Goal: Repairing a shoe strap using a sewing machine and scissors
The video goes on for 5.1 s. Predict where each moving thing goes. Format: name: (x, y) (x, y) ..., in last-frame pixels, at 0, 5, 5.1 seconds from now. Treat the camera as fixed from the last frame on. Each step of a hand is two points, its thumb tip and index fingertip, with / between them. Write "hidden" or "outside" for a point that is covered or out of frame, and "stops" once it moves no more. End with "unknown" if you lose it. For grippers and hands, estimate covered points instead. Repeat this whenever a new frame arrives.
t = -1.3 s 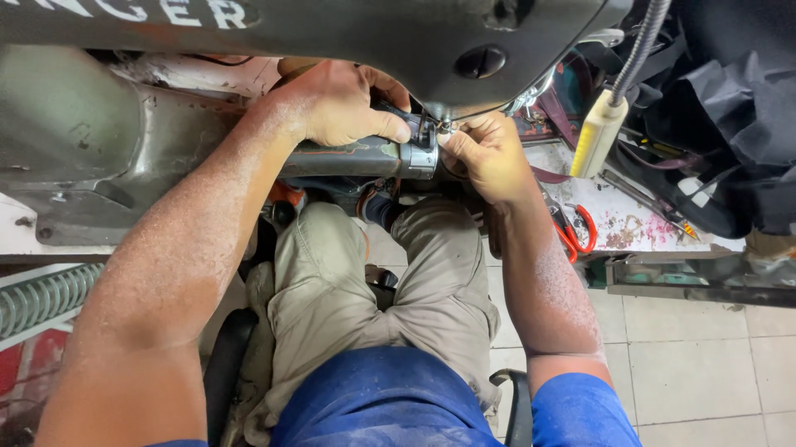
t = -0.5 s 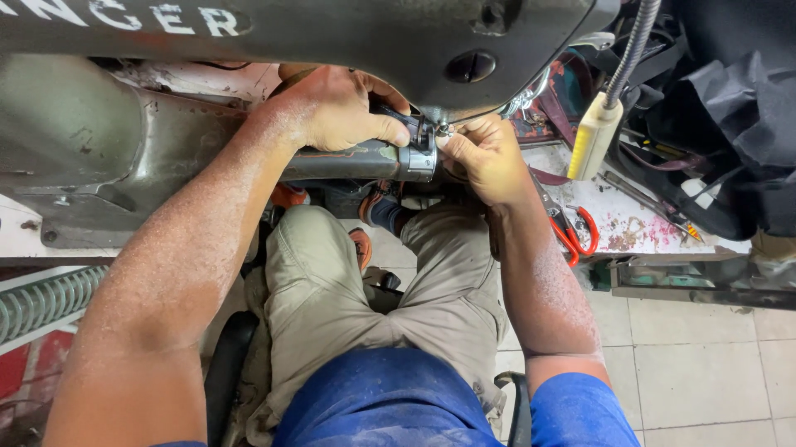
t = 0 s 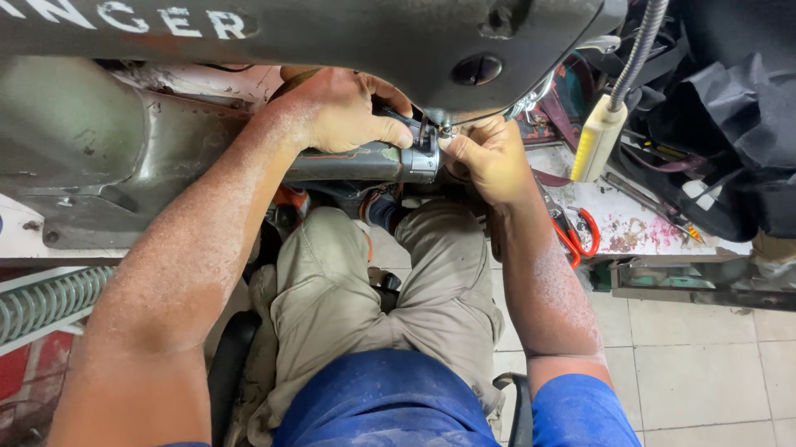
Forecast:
black leather strap shoe with tan sole: (402, 123) (365, 186) (365, 187)
right hand: (440, 141)/(440, 126) (408, 117)/(389, 119) (412, 116)/(392, 119)

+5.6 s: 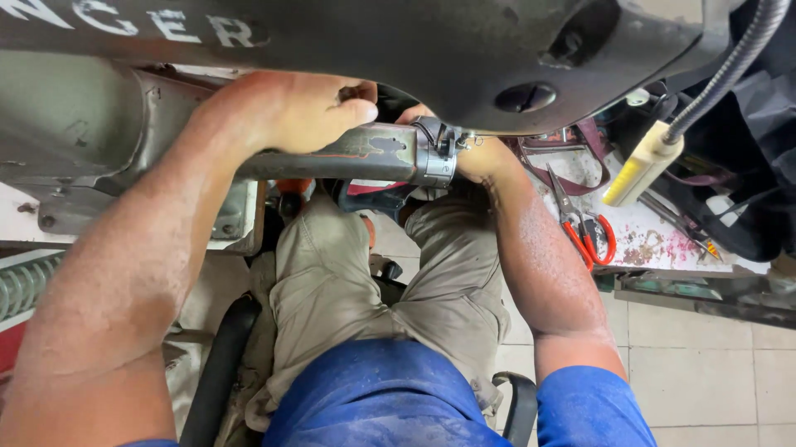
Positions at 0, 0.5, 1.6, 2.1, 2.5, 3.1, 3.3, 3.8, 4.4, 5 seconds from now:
black leather strap shoe with tan sole: (377, 190) (379, 185) (398, 110) (396, 109) (392, 107) (389, 106) (382, 101) (340, 80) (307, 135) (298, 158)
left hand: (368, 107)/(354, 121) (374, 105)/(345, 124) (374, 107)/(355, 131) (365, 108)/(351, 124) (360, 108)/(348, 117) (359, 104)/(345, 103) (351, 98)/(334, 92) (361, 73)/(330, 25) (301, 159)/(286, 117) (309, 245)/(280, 219)
right hand: (410, 138)/(397, 130) (398, 167)/(390, 123) (414, 135)/(424, 121) (417, 124)/(433, 126) (426, 110)/(434, 123) (426, 112)/(425, 115) (428, 113)/(423, 113) (433, 104)/(417, 104) (426, 106)/(411, 110) (425, 120)/(427, 127)

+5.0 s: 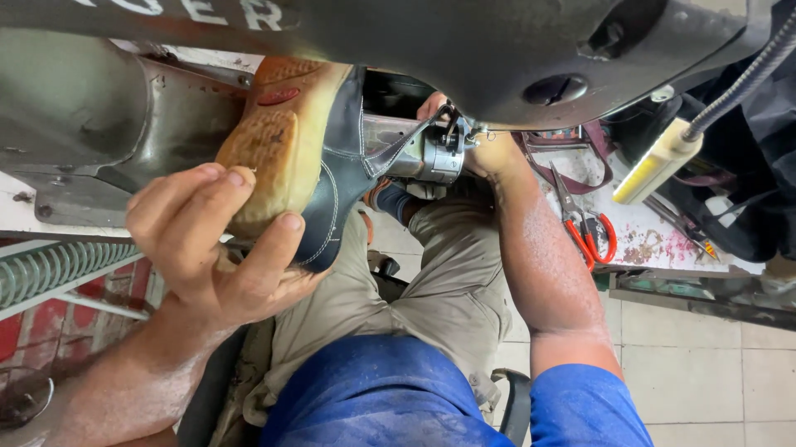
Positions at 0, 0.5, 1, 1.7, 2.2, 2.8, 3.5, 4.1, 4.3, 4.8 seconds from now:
left hand: (319, 244)/(293, 218) (316, 262)/(237, 168) (313, 195)/(253, 159) (305, 188)/(250, 157) (300, 185)/(246, 160) (306, 181)/(253, 157) (308, 183)/(249, 161) (307, 182)/(249, 165) stops
right hand: (429, 119)/(431, 126) (429, 115)/(428, 115) (423, 115)/(432, 117) (465, 113)/(454, 104) (483, 154)/(476, 142) (457, 150)/(477, 152) (456, 148)/(463, 135) (455, 148)/(486, 152) (455, 149)/(469, 142) (456, 149)/(455, 111)

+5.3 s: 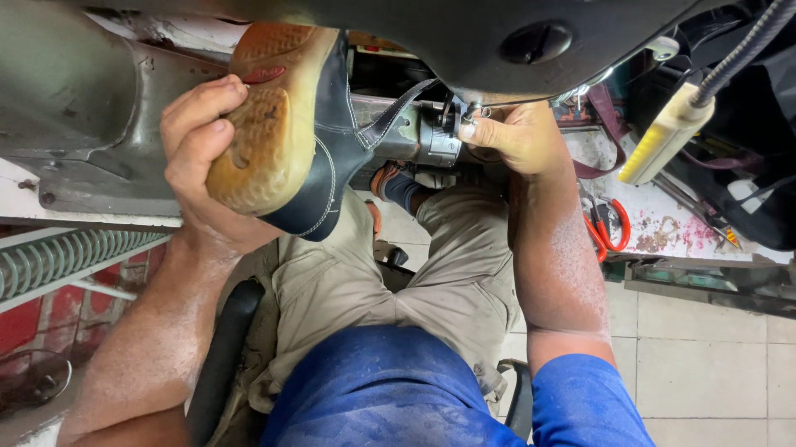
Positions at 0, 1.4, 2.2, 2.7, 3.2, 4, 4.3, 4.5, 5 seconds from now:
black leather strap shoe with tan sole: (289, 124) (264, 104) (253, 84) (243, 78) (244, 88) (273, 131) (274, 139) (271, 143) (278, 159)
left hand: (283, 157)/(224, 134) (276, 135)/(192, 59) (241, 103)/(180, 17) (220, 90)/(168, 4) (244, 103)/(174, 21) (294, 172)/(216, 136) (298, 195)/(230, 164) (291, 197)/(235, 179) (273, 243)/(262, 232)
right hand: (457, 131)/(454, 87) (457, 132)/(450, 100) (457, 133)/(448, 101) (459, 131)/(451, 106) (459, 131)/(451, 104) (463, 130)/(460, 119) (464, 128)/(456, 97) (464, 129)/(463, 108) (467, 128)/(474, 132)

